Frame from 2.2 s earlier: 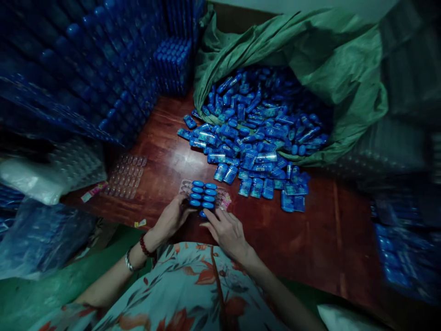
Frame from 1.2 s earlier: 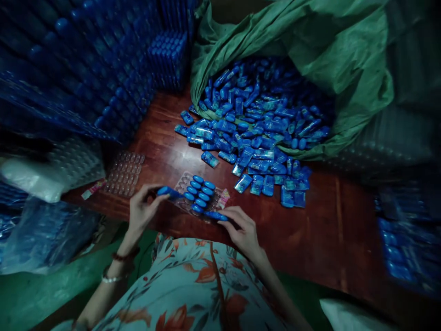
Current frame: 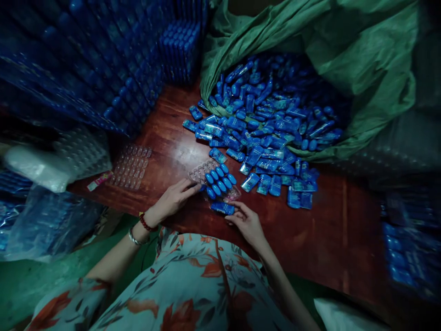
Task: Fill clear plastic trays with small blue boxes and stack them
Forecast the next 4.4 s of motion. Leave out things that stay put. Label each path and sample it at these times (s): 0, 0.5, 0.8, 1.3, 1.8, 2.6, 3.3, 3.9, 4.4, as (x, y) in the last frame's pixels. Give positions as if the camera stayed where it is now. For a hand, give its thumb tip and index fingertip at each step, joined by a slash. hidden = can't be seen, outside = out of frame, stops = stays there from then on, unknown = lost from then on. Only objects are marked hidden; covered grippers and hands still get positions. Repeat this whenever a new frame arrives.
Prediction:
small blue box: (205, 187) (215, 193) (205, 186) (207, 183) (210, 179) (204, 183) (204, 183) hidden hidden
small blue box: (223, 209) (233, 200) (241, 202) (220, 194) (224, 190) (215, 198) stops
small blue box: hidden hidden hidden hidden hidden (205, 135) (176, 171) (196, 187) (198, 190)
small blue box: hidden hidden hidden (251, 180) (251, 180) (251, 180) (244, 188) (244, 176) (237, 179)
left hand: (189, 191)/(202, 186) (199, 188)/(213, 189) (197, 197)/(209, 195) (200, 195)/(213, 191) (209, 184)/(212, 183) (221, 154)/(212, 150) (175, 174)/(173, 169) (190, 197)/(200, 193) (191, 199)/(202, 197)
right hand: (227, 215)/(228, 204) (237, 201)/(232, 194) (243, 203)/(240, 201) (221, 205)/(217, 203) (216, 199)/(214, 198) (246, 187)/(244, 177) (246, 192)/(250, 185) (252, 179)/(250, 170) (238, 183)/(239, 175)

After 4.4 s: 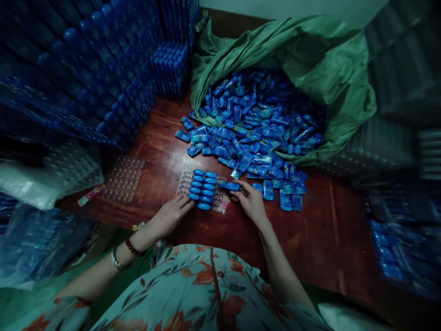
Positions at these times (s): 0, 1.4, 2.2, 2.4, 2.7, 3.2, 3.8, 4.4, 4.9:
small blue box: (192, 199) (194, 208) stops
small blue box: hidden hidden (177, 173) (178, 169) (183, 169) (190, 170) (189, 173) stops
small blue box: hidden (247, 163) (227, 191) (225, 192) (226, 189) (227, 194) (225, 190) stops
small blue box: hidden hidden (204, 163) (204, 163) (204, 163) (204, 163) (204, 163) (206, 161) (164, 191)
small blue box: hidden hidden (238, 171) (238, 171) (238, 171) (238, 171) (238, 171) (237, 173) (245, 189)
left hand: (185, 208)/(196, 206) (230, 164)/(235, 166) (177, 175)/(178, 167) (179, 170)/(181, 163) (181, 168)/(184, 161) (182, 177)/(190, 170) (189, 179)/(193, 182) (202, 164)/(203, 158) (162, 194)/(164, 190)
right hand: (231, 189)/(231, 181) (245, 167)/(248, 157) (231, 194)/(226, 189) (232, 196)/(227, 191) (231, 195)/(227, 189) (236, 207)/(224, 198) (229, 194)/(217, 188) (243, 172)/(235, 164) (243, 191)/(244, 188)

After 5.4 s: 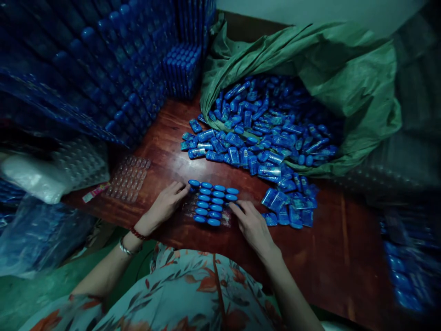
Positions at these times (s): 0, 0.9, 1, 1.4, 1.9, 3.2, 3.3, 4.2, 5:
clear plastic tray: (209, 207) (209, 207) (209, 207) (209, 207) (209, 207) (209, 207) (209, 207) (209, 207) (199, 196)
small blue box: (197, 154) (197, 154) (197, 154) (188, 161) (176, 198) (182, 189) stops
small blue box: (270, 220) (263, 220) (263, 219) (260, 218) (233, 215) (220, 202) stops
small blue box: hidden hidden hidden (181, 145) (181, 145) (172, 156) (167, 176) (177, 199) (176, 195)
small blue box: hidden hidden hidden hidden hidden (282, 198) (283, 197) (231, 219) (217, 206)
left hand: (184, 194)/(192, 188) (180, 173)/(184, 164) (188, 155)/(185, 147) (191, 166)/(191, 156) (172, 201)/(171, 191) (175, 161)/(175, 158) (168, 178)/(167, 174) (168, 207)/(176, 198) (173, 195)/(181, 189)
right hand: (238, 210)/(227, 203) (264, 224)/(255, 209) (268, 222)/(259, 209) (256, 221)/(262, 211) (237, 218)/(234, 210) (286, 204)/(284, 189) (281, 197)/(286, 184) (236, 225)/(233, 219) (222, 213)/(212, 209)

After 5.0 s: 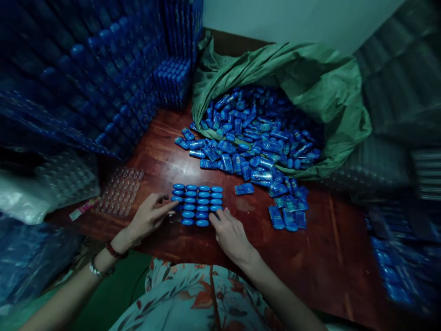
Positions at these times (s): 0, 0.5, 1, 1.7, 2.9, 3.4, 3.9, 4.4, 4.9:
clear plastic tray: (196, 206) (197, 205) (197, 205) (197, 204) (200, 202) (200, 199) (199, 199) (203, 198) (203, 199)
small blue box: (197, 154) (200, 152) (153, 218) (173, 213) hidden hidden hidden hidden hidden
small blue box: (244, 189) (244, 189) (235, 231) (232, 224) (219, 223) (226, 218) (219, 210) (219, 215) hidden
small blue box: hidden hidden hidden hidden hidden hidden (278, 220) (278, 220) (259, 219)
left hand: (169, 206)/(177, 199) (209, 162)/(212, 162) (147, 222)/(150, 214) (170, 220)/(180, 215) (172, 215)/(185, 211) (173, 213)/(185, 203) (173, 212)/(182, 203) (177, 208)/(184, 197) (182, 207)/(183, 191)
right hand: (220, 221)/(209, 218) (249, 196)/(244, 184) (240, 235)/(238, 227) (234, 226)/(239, 222) (220, 227)/(219, 218) (227, 222)/(228, 212) (222, 220)/(217, 212) (235, 219)/(234, 205) (258, 230)/(265, 218)

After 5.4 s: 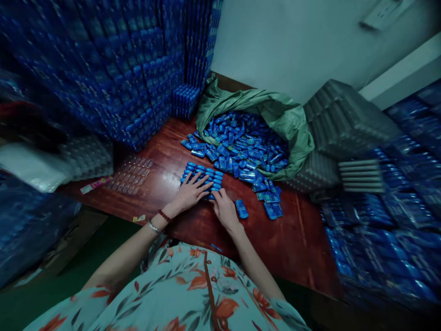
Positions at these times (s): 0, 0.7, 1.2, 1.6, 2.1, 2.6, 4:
small blue box: (241, 209) (241, 209) (242, 207) (220, 198) (218, 190) stops
left hand: (207, 192)/(214, 183) (182, 173)/(186, 166) (198, 195)/(201, 180) (196, 195)/(201, 180) (196, 195)/(202, 181) (187, 175)/(191, 168) (180, 161)/(181, 157)
right hand: (211, 199)/(209, 195) (251, 197)/(247, 195) (237, 211)/(243, 206) (224, 204)/(222, 196) (216, 197)/(215, 199) (221, 195)/(219, 193) (235, 199)/(230, 194)

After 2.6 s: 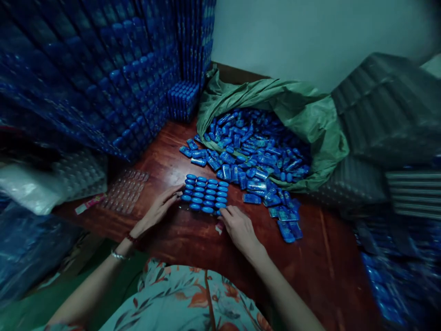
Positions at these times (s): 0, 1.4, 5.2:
left hand: (179, 197)/(186, 185) (171, 180)/(174, 173) (154, 189)/(145, 182)
right hand: (222, 216)/(220, 213) (237, 225)/(232, 217) (226, 211)/(222, 208)

